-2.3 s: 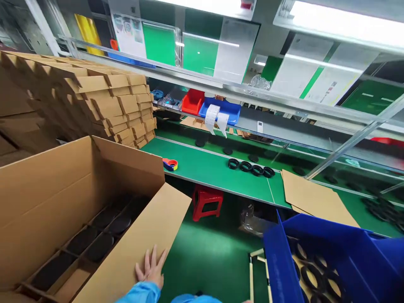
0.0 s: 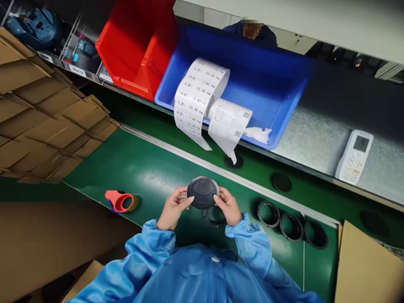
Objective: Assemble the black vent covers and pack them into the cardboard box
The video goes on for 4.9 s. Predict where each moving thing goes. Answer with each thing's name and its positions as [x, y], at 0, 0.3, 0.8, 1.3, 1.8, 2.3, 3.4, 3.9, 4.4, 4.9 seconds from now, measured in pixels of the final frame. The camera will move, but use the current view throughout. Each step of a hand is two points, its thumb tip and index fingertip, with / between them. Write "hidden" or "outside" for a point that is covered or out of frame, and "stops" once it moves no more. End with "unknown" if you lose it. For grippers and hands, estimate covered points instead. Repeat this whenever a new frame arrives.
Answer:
black round vent cover: [203, 192] [201, 223] [200, 271] [203, 270] [198, 251] [217, 212] [198, 201] [199, 204] [201, 208] [201, 208]
black round vent cover: [234, 160] [234, 160] [234, 160] [234, 160] [234, 160] [234, 160] [221, 162] [207, 218] [207, 250] [214, 256]
left hand: [193, 198]/[189, 190] [185, 221]/[192, 206] [175, 270]/[195, 233] [174, 261]/[200, 232] [185, 235]/[202, 228] [183, 224]/[191, 221] [196, 214]/[196, 204] [191, 212]/[207, 205] [189, 246]/[210, 230] [193, 251]/[220, 241]
right hand: [217, 195]/[214, 188] [215, 232]/[211, 224] [217, 270]/[202, 255] [236, 275]/[211, 253] [199, 288]/[196, 252] [207, 230]/[216, 201] [221, 166]/[224, 172] [224, 229]/[218, 233] [224, 254]/[210, 247] [239, 264]/[217, 252]

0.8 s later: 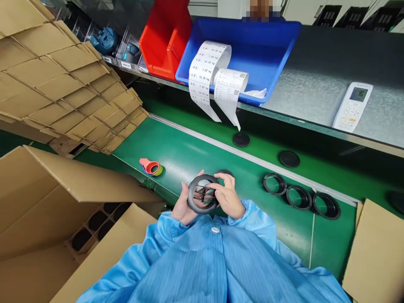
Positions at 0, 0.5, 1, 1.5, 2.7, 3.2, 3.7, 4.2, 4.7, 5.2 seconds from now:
black round vent cover: [204, 194] [206, 193] [204, 190] [224, 176] [207, 165] stops
black round vent cover: [241, 139] [241, 139] [241, 139] [241, 139] [229, 137] [213, 172] [211, 189] [216, 191] [214, 185] [220, 183]
left hand: [185, 181]/[201, 172] [185, 179]/[205, 173] [194, 177]/[209, 178] [194, 176]/[201, 179] [205, 172]/[205, 166] [199, 161]/[212, 159] [196, 176]/[214, 174] [199, 178]/[220, 177] [205, 173]/[218, 174] [205, 169]/[227, 174]
right hand: [215, 190]/[206, 186] [229, 189]/[212, 182] [204, 209]/[203, 189] [214, 189]/[223, 167] [228, 138]/[230, 144] [225, 172]/[221, 181] [222, 181]/[213, 183] [232, 185]/[218, 184] [233, 187]/[225, 171] [246, 182]/[232, 172]

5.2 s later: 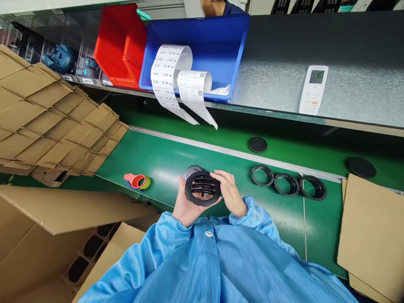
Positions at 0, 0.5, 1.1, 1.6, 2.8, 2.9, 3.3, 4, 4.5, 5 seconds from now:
black round vent cover: [203, 189] [216, 192] [252, 173] [234, 180] hidden hidden hidden hidden [214, 174] [214, 174]
black round vent cover: [257, 145] [257, 145] [257, 145] [257, 145] [205, 173] [205, 179] [200, 195] [209, 191] [268, 175] [262, 184]
left hand: [183, 178]/[207, 178] [212, 180]/[221, 182] [203, 189]/[206, 188] [202, 186]/[205, 186] [189, 166]/[203, 160] [187, 172]/[201, 164] [184, 193]/[196, 176] [192, 183]/[204, 173] [222, 181]/[224, 178] [212, 184]/[215, 185]
right hand: [224, 184]/[211, 175] [208, 214]/[212, 177] [239, 183]/[250, 164] [227, 175]/[232, 164] [224, 173]/[220, 175] [222, 177]/[215, 172] [212, 189]/[202, 189] [225, 196]/[214, 180] [256, 185]/[270, 164] [255, 184]/[267, 169]

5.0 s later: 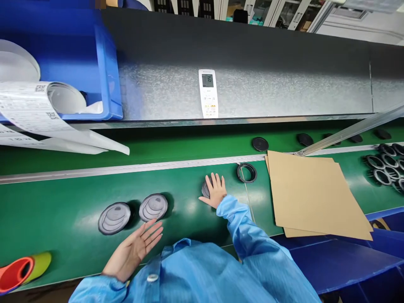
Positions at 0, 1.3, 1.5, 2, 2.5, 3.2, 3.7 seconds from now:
black round vent cover: [210, 190] hidden hidden [180, 208] stops
black round vent cover: [259, 144] [223, 139] [168, 176] [114, 244] [116, 282] [146, 240] [245, 168]
right hand: [200, 196]/[208, 175] [223, 145]/[224, 148] [175, 182]/[176, 188] [137, 231]/[130, 233] [124, 263]/[121, 261] [146, 275]/[140, 242] [233, 173]/[246, 157]

